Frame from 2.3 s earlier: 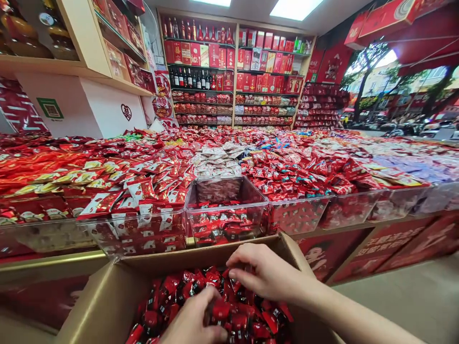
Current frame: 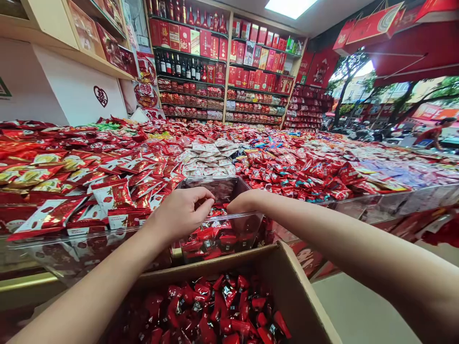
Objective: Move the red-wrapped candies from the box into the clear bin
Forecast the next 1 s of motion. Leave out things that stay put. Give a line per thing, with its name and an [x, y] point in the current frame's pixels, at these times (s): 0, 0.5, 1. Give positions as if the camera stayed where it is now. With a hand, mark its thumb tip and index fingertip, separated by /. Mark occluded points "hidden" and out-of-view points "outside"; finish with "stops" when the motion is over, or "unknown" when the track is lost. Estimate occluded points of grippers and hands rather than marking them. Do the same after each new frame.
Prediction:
right hand: [236, 243]/[241, 237] [225, 224]/[224, 224] unknown

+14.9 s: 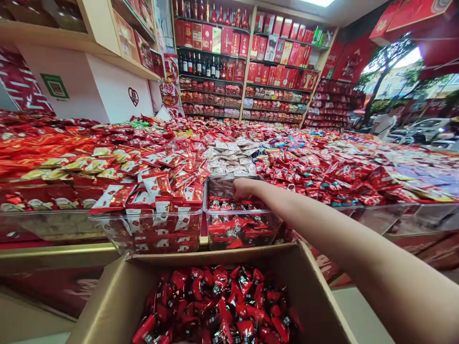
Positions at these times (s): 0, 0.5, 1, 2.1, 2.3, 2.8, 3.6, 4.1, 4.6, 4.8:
red and black wrapped candy: hidden [230, 323] [233, 292] [247, 272] [247, 185] hidden hidden hidden hidden hidden
right hand: [236, 200]/[236, 199] [251, 291]/[241, 282] [245, 293]/[244, 296] [272, 284]/[261, 280] [248, 189]/[250, 188] [238, 204]/[235, 202] [238, 210]/[234, 205] [234, 193]/[233, 191] [247, 338]/[247, 337] [247, 333]/[233, 298]

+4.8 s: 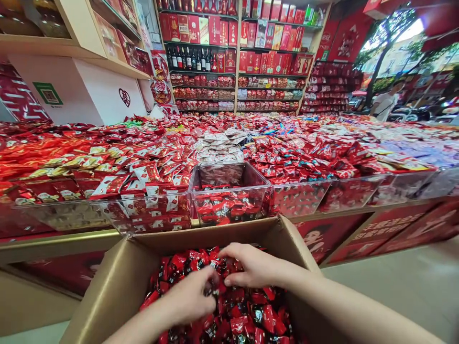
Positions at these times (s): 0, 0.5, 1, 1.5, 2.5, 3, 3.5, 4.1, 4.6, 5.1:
red and black wrapped candy: [213, 286] [222, 251] [218, 250] [214, 256] hidden hidden hidden hidden hidden hidden
left hand: [212, 306]/[219, 293] [222, 242]/[224, 231] [212, 238]/[217, 236] [207, 242]/[208, 230] [209, 249]/[217, 263] [215, 258]/[219, 270] [217, 265]/[223, 276] [210, 293]/[217, 291] [187, 277]/[203, 273] [214, 244]/[213, 248]
right hand: [227, 288]/[217, 264] [227, 235]/[232, 240] [230, 255]/[220, 254] [227, 266]/[219, 265] [235, 191]/[235, 190] [235, 192]/[233, 189] [236, 195]/[234, 195] [234, 194]/[234, 194] [225, 168]/[221, 170] [215, 271]/[218, 261]

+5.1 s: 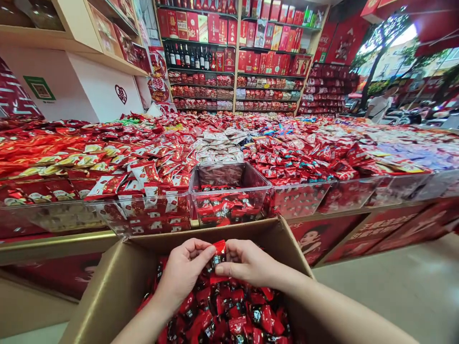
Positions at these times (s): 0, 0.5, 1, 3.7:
red and black wrapped candy: [218, 255] [216, 253] [221, 218] hidden
left hand: [215, 246]/[214, 251] [217, 253]/[216, 255] [201, 244]/[206, 243] [219, 325]/[225, 310]
right hand: [217, 275]/[218, 264] [218, 271]/[220, 258] [236, 232]/[233, 228] [230, 324]/[222, 319]

